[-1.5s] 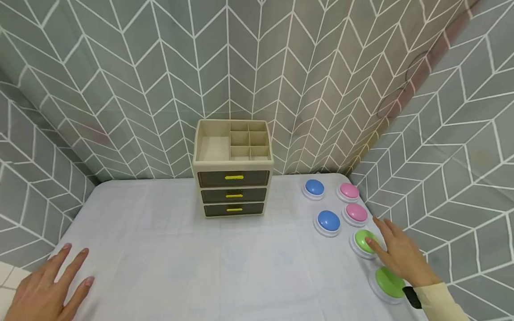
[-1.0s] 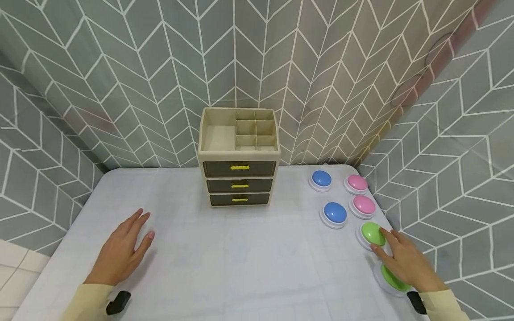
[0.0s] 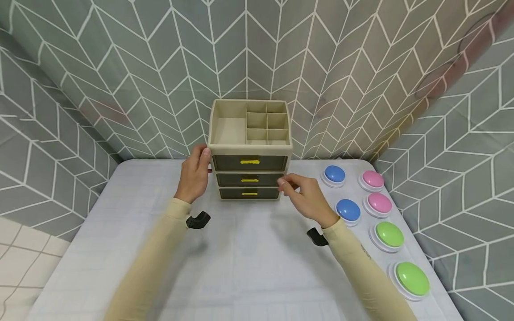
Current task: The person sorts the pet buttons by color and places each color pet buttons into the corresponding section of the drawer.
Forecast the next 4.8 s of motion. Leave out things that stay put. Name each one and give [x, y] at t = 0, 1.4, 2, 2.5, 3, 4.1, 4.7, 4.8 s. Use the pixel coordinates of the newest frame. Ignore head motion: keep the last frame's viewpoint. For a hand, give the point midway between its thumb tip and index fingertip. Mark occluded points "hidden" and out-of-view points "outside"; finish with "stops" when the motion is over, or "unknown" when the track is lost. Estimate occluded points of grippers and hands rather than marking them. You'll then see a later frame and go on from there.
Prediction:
translucent gray drawer with yellow handle: [250, 163] [249, 163] [248, 163] [248, 164] [248, 164] [257, 196] stops
right hand: [278, 182] [246, 163] [246, 163] [247, 163] [247, 164] [255, 207] [258, 213] [266, 220]

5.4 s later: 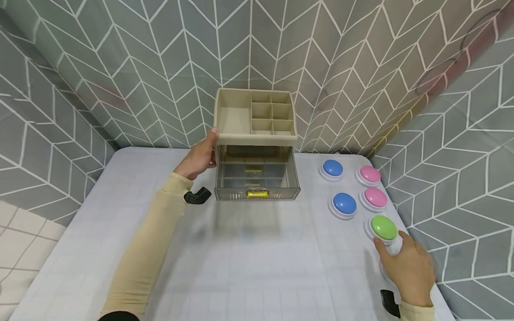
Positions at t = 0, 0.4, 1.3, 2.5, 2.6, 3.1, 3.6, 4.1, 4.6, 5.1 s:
green pet button: [400, 267] [399, 266] [397, 259] [303, 177] [294, 175] [252, 170] [237, 164] [232, 167] [231, 169] [231, 171]
right hand: [389, 237] [396, 260] [397, 255] [295, 174] [286, 172] [244, 170] [230, 165] [226, 172] stops

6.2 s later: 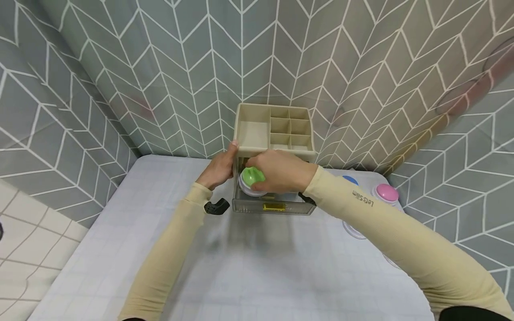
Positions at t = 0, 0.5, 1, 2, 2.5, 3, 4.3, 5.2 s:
green pet button: hidden [403, 251] [403, 251] [400, 249] [399, 248] [399, 249] [373, 199] [334, 176]
right hand: [251, 180] [319, 156] [377, 185] unknown

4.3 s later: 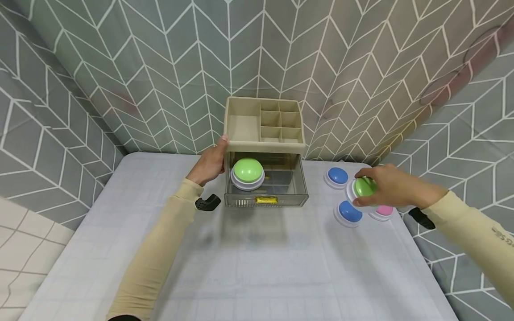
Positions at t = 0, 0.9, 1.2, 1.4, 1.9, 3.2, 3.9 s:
green pet button: [363, 190] [326, 168] [312, 164] [302, 163] [287, 165] [276, 179] [276, 180]
right hand: [354, 193] [314, 174] [302, 168] [293, 167] [279, 168] [272, 183] [272, 183]

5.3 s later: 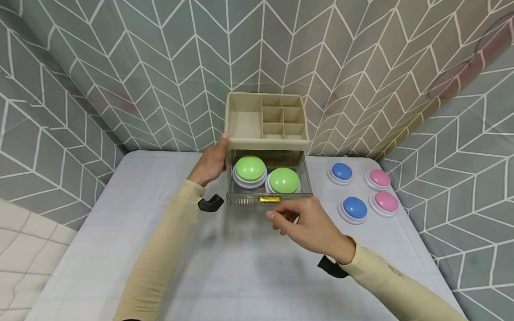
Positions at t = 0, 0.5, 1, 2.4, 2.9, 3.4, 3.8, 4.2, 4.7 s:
translucent gray drawer with yellow handle: [269, 197] [270, 197] [269, 189] [268, 155] stops
translucent gray drawer with yellow handle: hidden hidden hidden [258, 175] [261, 175] [261, 178] [263, 187] [265, 193] [265, 203]
right hand: [267, 221] [264, 210] [263, 197] [258, 170] [259, 178] [259, 179] [260, 192] [261, 202] [261, 216]

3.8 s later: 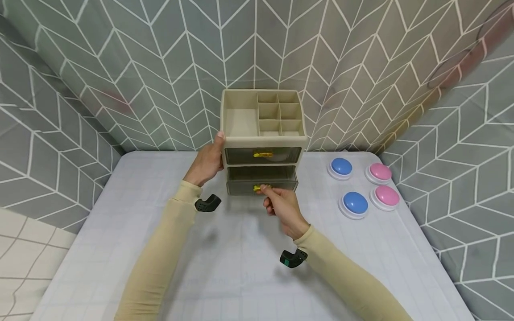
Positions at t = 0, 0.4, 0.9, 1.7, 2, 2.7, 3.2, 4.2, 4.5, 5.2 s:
translucent gray drawer with yellow handle: [261, 185] [263, 192] [263, 202] stops
blue pet button: [354, 204] [354, 204] [354, 204] [354, 204] [354, 201] [353, 204] [350, 200] [271, 180] [259, 181] [246, 179]
right hand: [258, 191] [259, 201] [259, 215] [299, 228] [349, 200] [349, 202] [345, 199] [266, 183] [254, 184] [242, 182]

